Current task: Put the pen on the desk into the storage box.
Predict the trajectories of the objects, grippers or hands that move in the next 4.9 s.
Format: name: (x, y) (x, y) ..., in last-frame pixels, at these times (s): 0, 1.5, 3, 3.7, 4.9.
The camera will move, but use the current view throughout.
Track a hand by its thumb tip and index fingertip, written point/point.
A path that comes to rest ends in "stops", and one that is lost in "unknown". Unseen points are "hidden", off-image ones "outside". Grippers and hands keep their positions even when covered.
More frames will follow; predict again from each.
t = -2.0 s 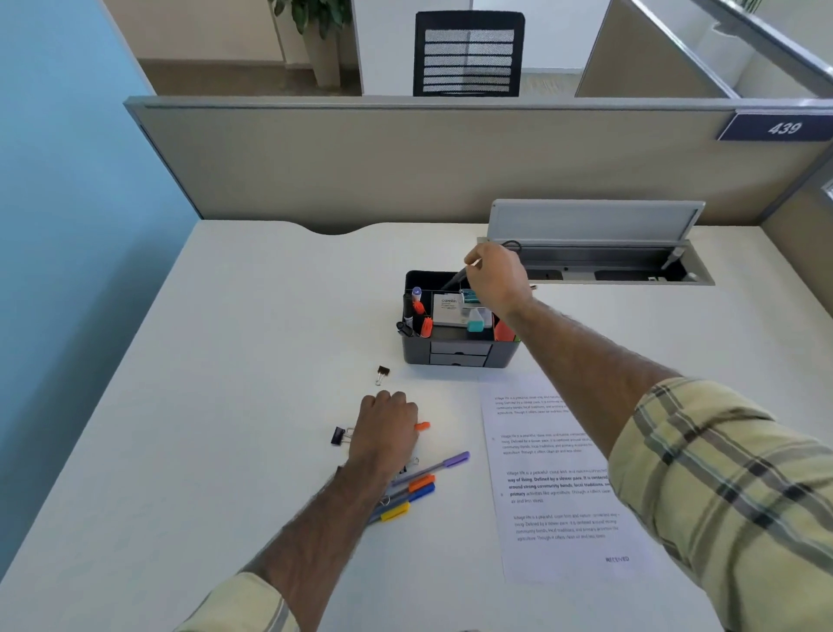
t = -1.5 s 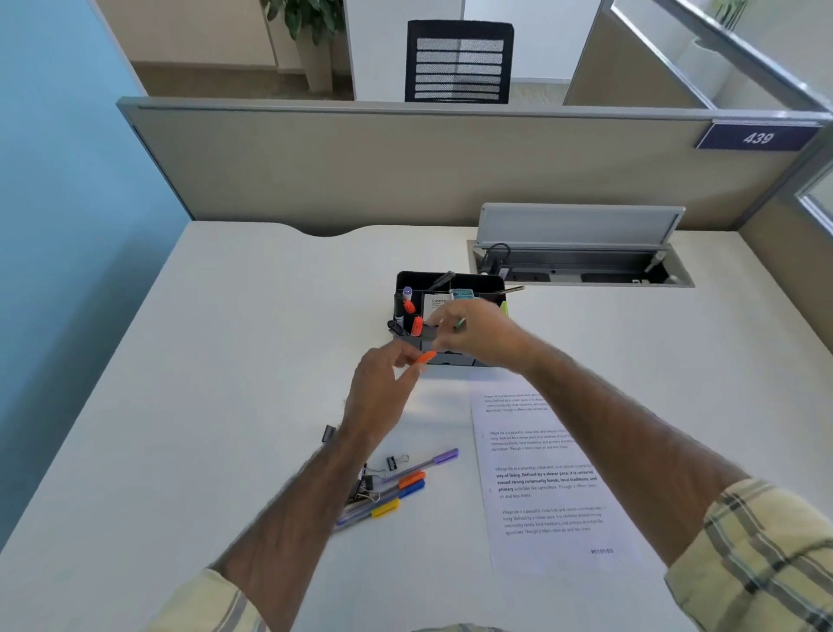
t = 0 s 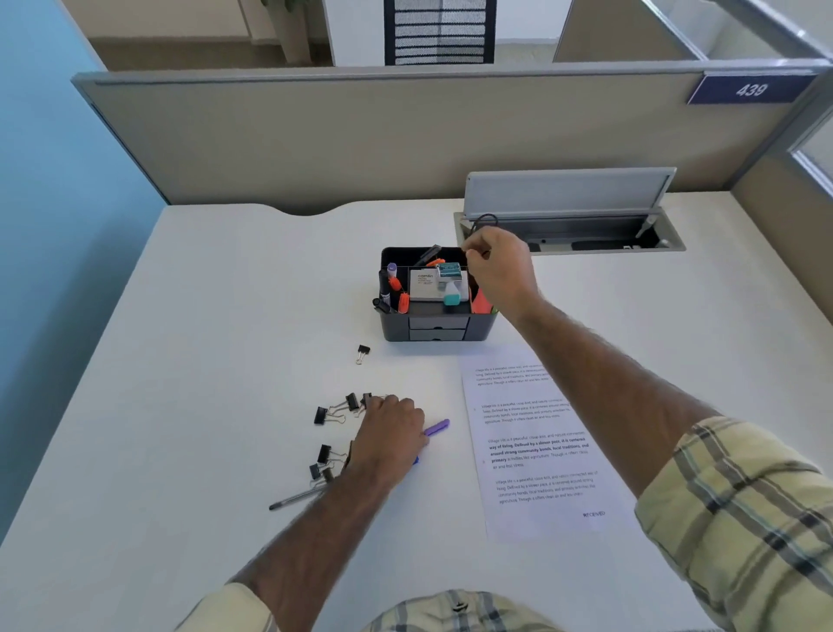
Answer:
purple-capped pen: (428, 431) (425, 255) (430, 258) (430, 258) hidden
orange-capped pen: (386, 465) (386, 465) (410, 298) (428, 253) (428, 253)
blue pen: (381, 471) (381, 471) (381, 471) hidden (427, 229)
left hand: (423, 426)/(412, 430) (366, 397)/(365, 403) (415, 314)/(403, 295) (421, 436)/(403, 429) (357, 324)/(362, 327)
right hand: (476, 256)/(461, 253) (453, 241)/(439, 238) (443, 262)/(444, 259) (454, 231)/(448, 228) (461, 214)/(447, 216)

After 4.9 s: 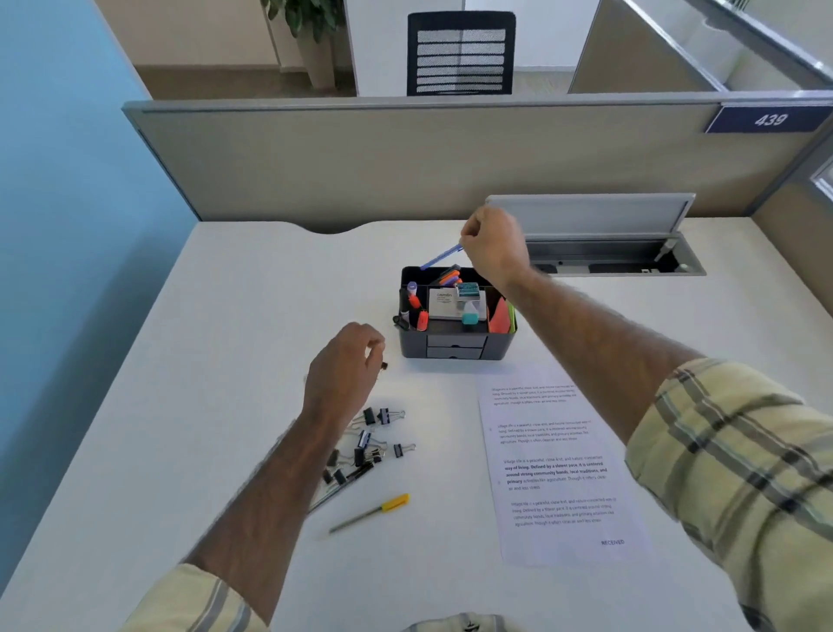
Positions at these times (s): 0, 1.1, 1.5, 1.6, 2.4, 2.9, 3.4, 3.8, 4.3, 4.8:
blue pen: (445, 254) (444, 290) (444, 290) hidden hidden hidden hidden hidden hidden hidden
yellow pen: (371, 512) (394, 464) (429, 338) (448, 284) (436, 282) stops
gray pen with black cap: (338, 489) (338, 489) (338, 489) (338, 489) (333, 495) (344, 509) (373, 462) (405, 307) (439, 261) hidden
left hand: (375, 344)/(380, 347) (390, 463)/(383, 462) (396, 390)/(395, 381) (382, 399)/(381, 394) (345, 498)/(339, 492) (349, 513)/(346, 503) (368, 478)/(374, 455) (403, 306)/(404, 290) (377, 347)/(380, 302) (378, 370)/(377, 326)
right hand: (478, 239)/(464, 241) (424, 421)/(420, 412) (455, 316)/(450, 314) (476, 271)/(467, 268) (456, 273)/(447, 276) (462, 302)/(456, 309) (436, 320)/(433, 323) (425, 287)/(421, 284) (471, 247)/(449, 243) (475, 276)/(464, 269)

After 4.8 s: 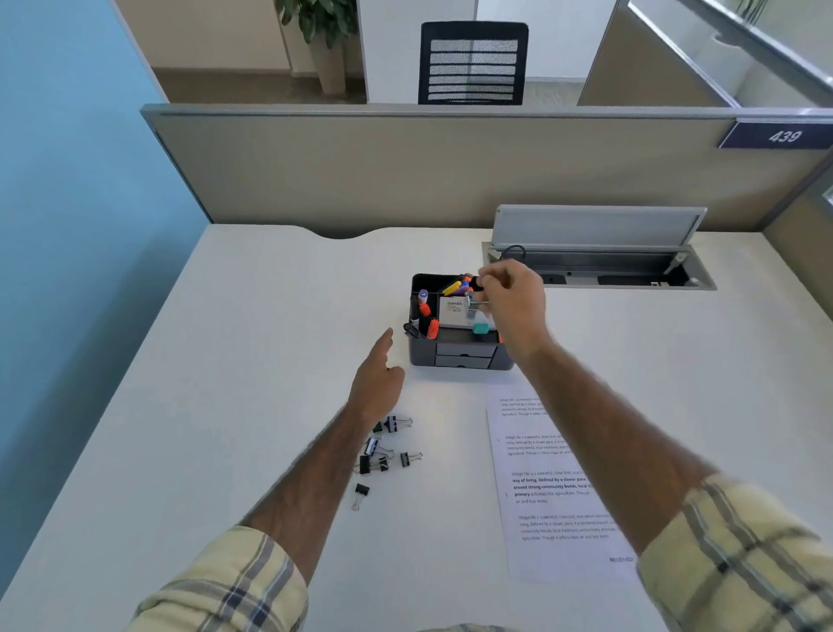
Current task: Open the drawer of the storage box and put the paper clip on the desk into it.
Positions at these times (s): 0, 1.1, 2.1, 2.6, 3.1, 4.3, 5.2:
clear plastic drawer: (465, 349) (465, 349) (465, 349) (465, 361) (468, 371) stops
black binder clip: (347, 436) (347, 436) (347, 436) (347, 436) (347, 436) (347, 436) (373, 431)
left hand: (390, 375)/(389, 330) (412, 378)/(408, 337) (409, 387)/(408, 360) (441, 388)/(431, 348) (440, 404)/(431, 364) (387, 475)/(358, 442) (370, 463)/(370, 436)
right hand: (491, 283)/(480, 276) (471, 379)/(472, 370) (477, 385)/(474, 378) (481, 382)/(501, 355) (484, 399)/(502, 371) (396, 412)/(384, 386) (444, 447)/(430, 433)

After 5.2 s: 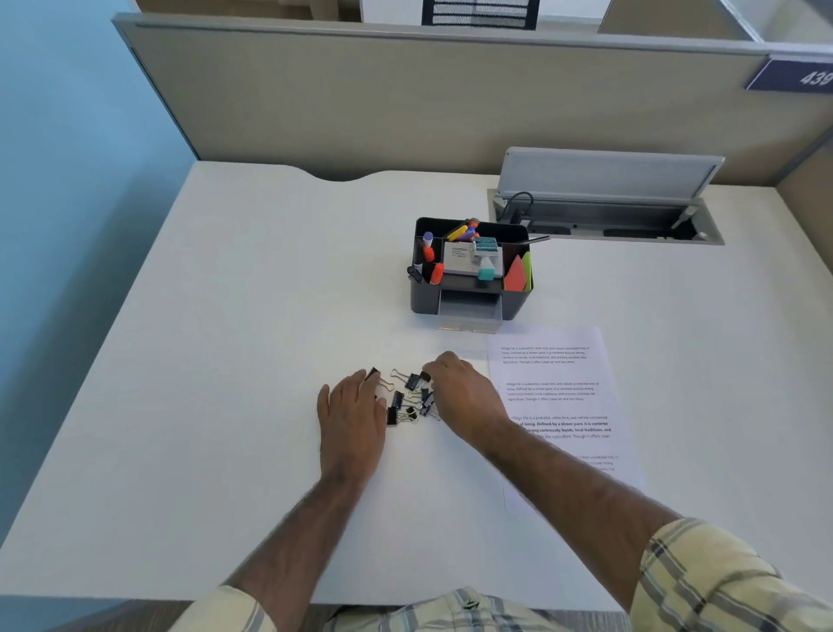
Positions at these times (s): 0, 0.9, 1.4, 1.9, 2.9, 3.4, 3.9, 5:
black binder clip: (375, 375) (374, 375) (430, 318) (457, 316) (457, 316) (457, 316) hidden hidden
black binder clip: (413, 382) (418, 376) (425, 375) (500, 317) (491, 320) hidden hidden hidden
shiny dark binder clip: (397, 400) (397, 400) hidden hidden (403, 400) (403, 400) (401, 403) (492, 301)
black binder clip: hidden hidden hidden (427, 373) (427, 373) (427, 373) (422, 376) (500, 309)
left hand: (372, 406)/(372, 380) (367, 381)/(370, 376) (430, 323)/(427, 304) (435, 319)/(432, 299) (389, 400)/(393, 382) (386, 396)/(394, 392) (390, 394)/(393, 389) (472, 304)/(465, 289)
right hand: (446, 391)/(432, 379) (419, 385)/(422, 373) (429, 383)/(422, 370) (495, 325)/(497, 299) (462, 403)/(456, 396) (477, 307)/(475, 292) (451, 380)/(428, 375) (509, 307)/(505, 302)

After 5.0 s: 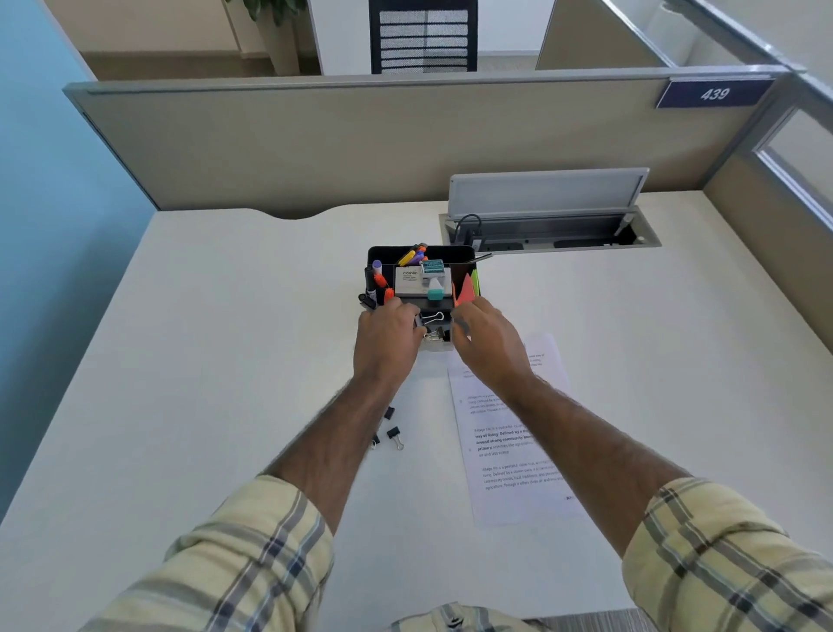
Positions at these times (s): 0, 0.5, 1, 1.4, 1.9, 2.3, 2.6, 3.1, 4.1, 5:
black binder clip: (356, 442) (356, 442) (351, 445) (351, 440) (364, 401) (421, 328) hidden hidden hidden hidden
black binder clip: (389, 413) (389, 413) (395, 423) (413, 417) (420, 416) (436, 389) (444, 338) hidden hidden hidden
black binder clip: (375, 434) (375, 434) (375, 434) (375, 434) (375, 434) (375, 434) (375, 434) (372, 427) (406, 343) hidden
black binder clip: (393, 433) (393, 433) (393, 433) (393, 433) (393, 433) (393, 433) (393, 433) (393, 433) (420, 355) hidden
left hand: (422, 323)/(416, 310) (368, 425)/(359, 408) (351, 454)/(347, 430) (350, 445)/(350, 436) (368, 406)/(364, 392) (422, 332)/(412, 313) (390, 367)/(389, 361) (381, 430)/(367, 423) (411, 346)/(406, 331) (307, 434)/(308, 424)
right hand: (457, 323)/(454, 319) (419, 398)/(406, 385) (411, 413)/(404, 416) (433, 413)/(416, 414) (435, 416)/(419, 412) (446, 387)/(433, 380) (446, 341)/(436, 330) (416, 420)/(411, 407) (430, 360)/(419, 357) (392, 392)/(381, 385)

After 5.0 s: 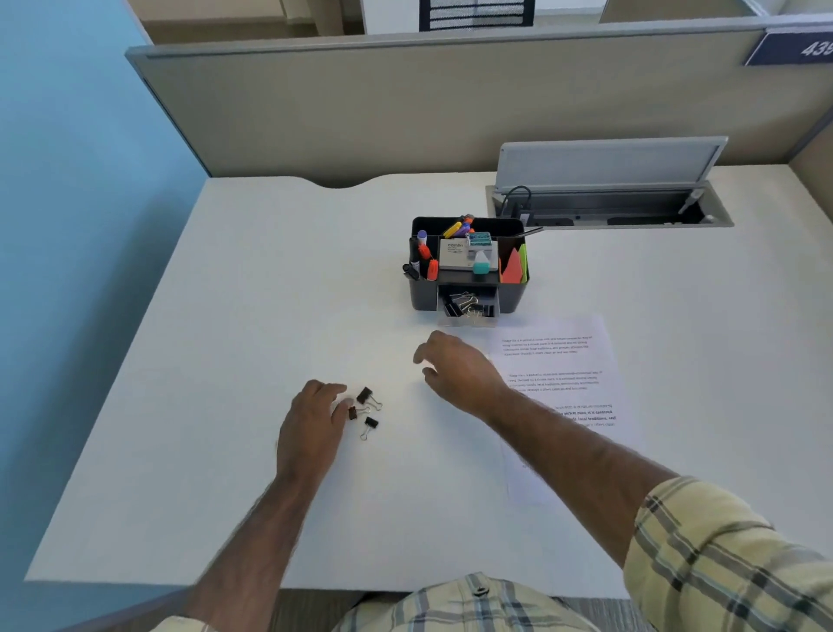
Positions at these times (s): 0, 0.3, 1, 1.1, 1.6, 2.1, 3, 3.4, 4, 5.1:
black binder clip: (364, 396) (360, 400) (418, 348) (425, 342) (469, 303) hidden hidden hidden hidden hidden
black binder clip: (353, 413) (350, 412) (357, 413) (357, 408) (416, 328) (447, 297) hidden hidden hidden hidden
black binder clip: (371, 424) (371, 424) (371, 424) (371, 424) hidden hidden (379, 414) (438, 349) hidden hidden
left hand: (344, 401)/(345, 391) (346, 419)/(346, 405) (353, 415)/(355, 414) (355, 408)/(358, 409) (417, 329)/(418, 324) (438, 305)/(441, 298) (381, 417)/(380, 414) (432, 346)/(437, 350) (443, 316)/(407, 297) (444, 303)/(411, 281)
right hand: (429, 365)/(417, 357) (396, 402)/(360, 389) (434, 399)/(419, 398) (439, 390)/(422, 384) (482, 299)/(476, 272) (522, 326)/(513, 313) (412, 410)/(404, 399) (440, 348)/(434, 349) (522, 303)/(525, 290) (489, 304)/(521, 276)

